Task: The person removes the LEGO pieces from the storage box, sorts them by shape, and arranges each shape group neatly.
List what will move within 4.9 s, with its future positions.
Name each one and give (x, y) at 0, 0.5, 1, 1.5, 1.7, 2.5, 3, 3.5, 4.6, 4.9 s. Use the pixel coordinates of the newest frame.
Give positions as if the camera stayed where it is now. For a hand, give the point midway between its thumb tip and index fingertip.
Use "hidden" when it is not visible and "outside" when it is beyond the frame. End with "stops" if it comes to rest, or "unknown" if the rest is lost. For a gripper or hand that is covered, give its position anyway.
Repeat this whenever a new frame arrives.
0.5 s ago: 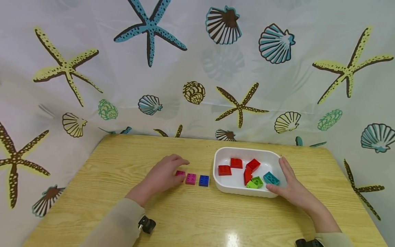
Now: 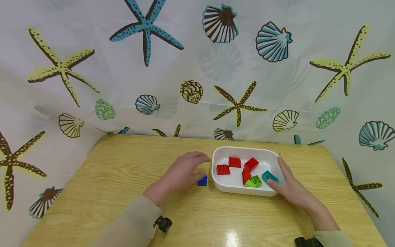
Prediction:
lime green square brick: (256, 180) (256, 180) (256, 180) (256, 180) (256, 180) (258, 174) stops
left hand: (198, 163) (222, 167) (237, 170) (238, 175) (238, 176) (238, 172) (239, 171) (240, 170) (239, 174) (239, 174)

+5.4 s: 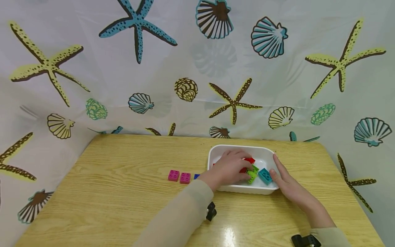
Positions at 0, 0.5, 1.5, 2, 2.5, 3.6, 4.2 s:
lime green square brick: (251, 177) (249, 179) (249, 170) (233, 161) (212, 158) (169, 160) (162, 162)
left hand: (236, 170) (234, 172) (231, 166) (218, 158) (198, 156) (160, 156) (154, 159)

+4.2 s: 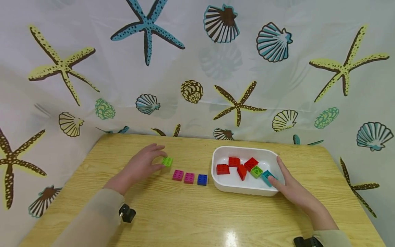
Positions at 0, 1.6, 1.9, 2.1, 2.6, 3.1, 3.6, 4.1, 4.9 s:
lime green square brick: (167, 161) (166, 171) stops

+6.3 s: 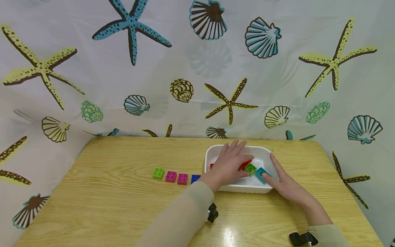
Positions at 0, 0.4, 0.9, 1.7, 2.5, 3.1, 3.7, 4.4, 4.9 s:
lime green square brick: (251, 169) (251, 169) (250, 169) (250, 170) (247, 163) (235, 156) (220, 151) (203, 150) (192, 150)

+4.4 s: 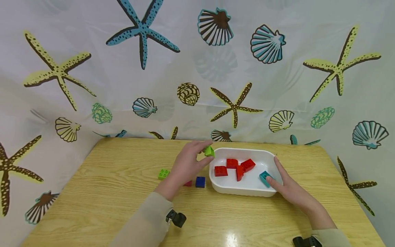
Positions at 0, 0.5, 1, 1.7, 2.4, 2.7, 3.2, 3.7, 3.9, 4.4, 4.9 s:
lime green square brick: (209, 152) (197, 152) (180, 152) (162, 157) (151, 160) (150, 163) (151, 169) stops
left hand: (201, 147) (190, 150) (175, 150) (157, 153) (147, 157) (146, 159) (147, 164) stops

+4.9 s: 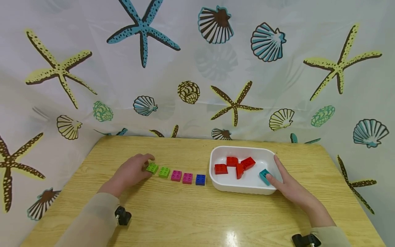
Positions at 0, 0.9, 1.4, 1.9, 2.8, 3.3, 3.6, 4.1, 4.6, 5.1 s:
red sloped brick: (220, 169) (220, 169) (220, 169) (220, 169) (220, 169) (222, 169) (223, 168) (223, 168) (224, 167) (223, 160)
left hand: (148, 162) (172, 150) (192, 152) (207, 156) (213, 161) (212, 163) (211, 164) (210, 164) (211, 162) (211, 155)

